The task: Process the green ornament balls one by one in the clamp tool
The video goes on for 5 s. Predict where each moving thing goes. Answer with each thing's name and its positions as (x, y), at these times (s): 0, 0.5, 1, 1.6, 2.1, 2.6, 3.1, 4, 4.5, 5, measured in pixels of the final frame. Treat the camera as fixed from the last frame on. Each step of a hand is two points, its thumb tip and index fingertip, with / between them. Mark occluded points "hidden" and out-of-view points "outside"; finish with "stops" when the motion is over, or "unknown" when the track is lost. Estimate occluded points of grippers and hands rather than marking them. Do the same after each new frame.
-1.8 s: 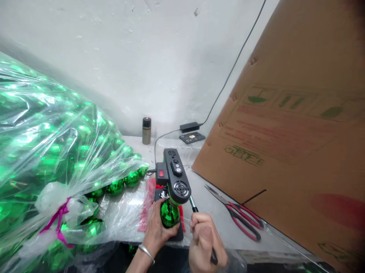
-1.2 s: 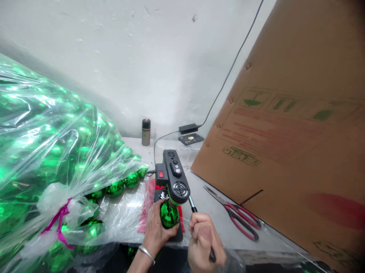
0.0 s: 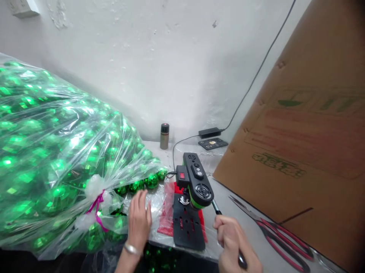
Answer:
green faceted ornament ball: (137, 185) (141, 185) (176, 222) (187, 219) (191, 219) stops
black-handled clamp tool lever: (229, 237) (230, 236) (234, 231) (235, 229) (235, 233) (230, 240) (230, 241) (229, 242) (224, 244) (235, 235)
left hand: (147, 206)/(147, 193) (145, 186)/(137, 177) (172, 219)/(167, 209) (187, 226)/(178, 203) (195, 229)/(183, 204) (196, 230)/(184, 205) (196, 229)/(184, 205) (196, 229)/(184, 205) (195, 229)/(183, 205) (194, 227)/(183, 204)
right hand: (224, 225)/(220, 244) (225, 225)/(220, 243) (228, 216)/(223, 238) (228, 217)/(224, 238) (228, 220)/(221, 238) (225, 231)/(216, 245) (225, 232)/(217, 249) (227, 233)/(218, 250) (223, 237)/(213, 251) (229, 223)/(221, 243)

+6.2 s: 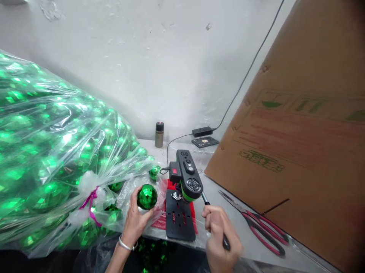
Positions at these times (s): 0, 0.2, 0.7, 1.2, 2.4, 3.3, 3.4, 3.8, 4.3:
green faceted ornament ball: (147, 197) (148, 208) (155, 225) (161, 226) (173, 211) (177, 210) (176, 209) (168, 203) (175, 209)
black-handled clamp tool lever: (216, 224) (216, 223) (215, 223) (215, 223) (219, 215) stops
left hand: (151, 203)/(140, 187) (154, 216)/(140, 199) (161, 235)/(146, 211) (164, 237)/(156, 217) (177, 217)/(165, 199) (180, 218)/(170, 198) (180, 218)/(170, 198) (166, 201)/(162, 192) (175, 211)/(167, 197)
right hand: (212, 213)/(207, 231) (212, 211)/(204, 225) (209, 214)/(198, 215) (210, 214)/(199, 216) (214, 201)/(208, 218) (214, 206)/(208, 223) stops

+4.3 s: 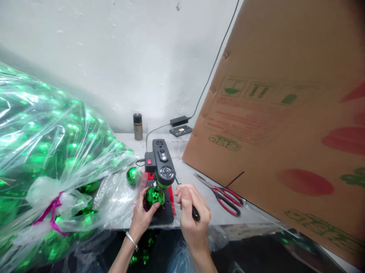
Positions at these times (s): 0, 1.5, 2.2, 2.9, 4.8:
green faceted ornament ball: (155, 198) (162, 203) (163, 202) (162, 201) hidden
black-handled clamp tool lever: (188, 199) (187, 208) (186, 208) (187, 209) (186, 200)
left hand: (155, 200)/(147, 188) (164, 211)/(156, 192) stops
right hand: (184, 190)/(178, 205) (186, 202)/(176, 217) (186, 201)/(176, 217) (185, 203)/(178, 217) (184, 188)/(179, 207)

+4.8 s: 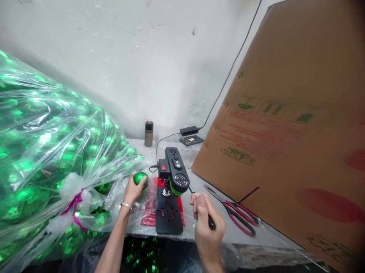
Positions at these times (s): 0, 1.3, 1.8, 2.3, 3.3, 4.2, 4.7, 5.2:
green faceted ornament ball: hidden (170, 209) (170, 210) (170, 210) (170, 209) (169, 219) hidden hidden
black-handled clamp tool lever: (202, 209) (201, 215) (200, 216) (200, 217) (200, 218) (202, 207) (201, 210) (200, 213)
right hand: (200, 196)/(194, 215) (198, 205)/(191, 220) (197, 210)/(189, 222) (197, 211)/(189, 223) (198, 211)/(189, 223) (202, 195)/(195, 215) unknown

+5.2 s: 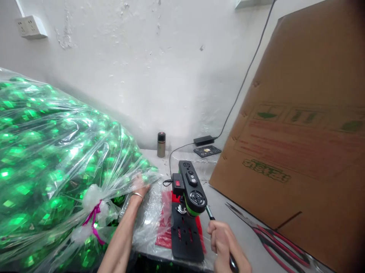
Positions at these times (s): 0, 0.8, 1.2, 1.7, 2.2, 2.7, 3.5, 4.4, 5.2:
green faceted ornament ball: hidden (158, 211) (153, 220) (173, 232) (182, 227) (178, 226) (182, 226) (187, 230) (188, 232)
black-handled clamp tool lever: (222, 240) (222, 243) (223, 242) (224, 240) (224, 238) (225, 231) (226, 231) (223, 242) (224, 246)
left hand: (150, 183)/(144, 173) (163, 215)/(153, 199) (147, 216)/(153, 212) (178, 235)/(165, 214) (187, 236)/(176, 211) (184, 232)/(172, 209) (186, 234)/(175, 211) (194, 239)/(180, 215) (192, 240)/(181, 217)
right hand: (216, 229)/(210, 245) (219, 231)/(211, 244) (220, 229)/(211, 244) (219, 226)/(212, 246) (221, 227)/(209, 240) (222, 216)/(215, 239) (222, 215)/(214, 235) (219, 233)/(210, 246) (220, 237)/(211, 254)

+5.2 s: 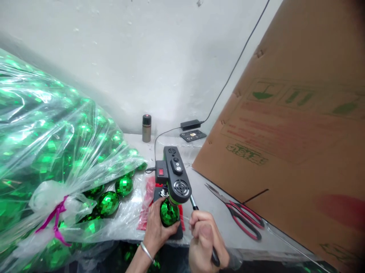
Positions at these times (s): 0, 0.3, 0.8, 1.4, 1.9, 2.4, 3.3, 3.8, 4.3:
green faceted ornament ball: (124, 185) (124, 185) (124, 185) (124, 185) (124, 185) (124, 185) (156, 214) (165, 208) (161, 210)
black-handled clamp tool lever: (205, 232) (205, 232) (204, 232) (203, 232) (205, 230) (203, 233) (209, 225) stops
left hand: (173, 220)/(164, 199) (173, 220)/(164, 199) (174, 220)/(164, 199) (174, 220)/(164, 198) (174, 219)/(164, 197) (150, 252)/(145, 228) (152, 215)/(145, 200) (167, 215)/(157, 196) (162, 213)/(153, 196)
right hand: (201, 224)/(191, 240) (201, 224)/(192, 241) (202, 224)/(192, 241) (200, 225)/(191, 242) (201, 219)/(192, 238) (201, 218)/(193, 235) (203, 206)/(197, 230) stops

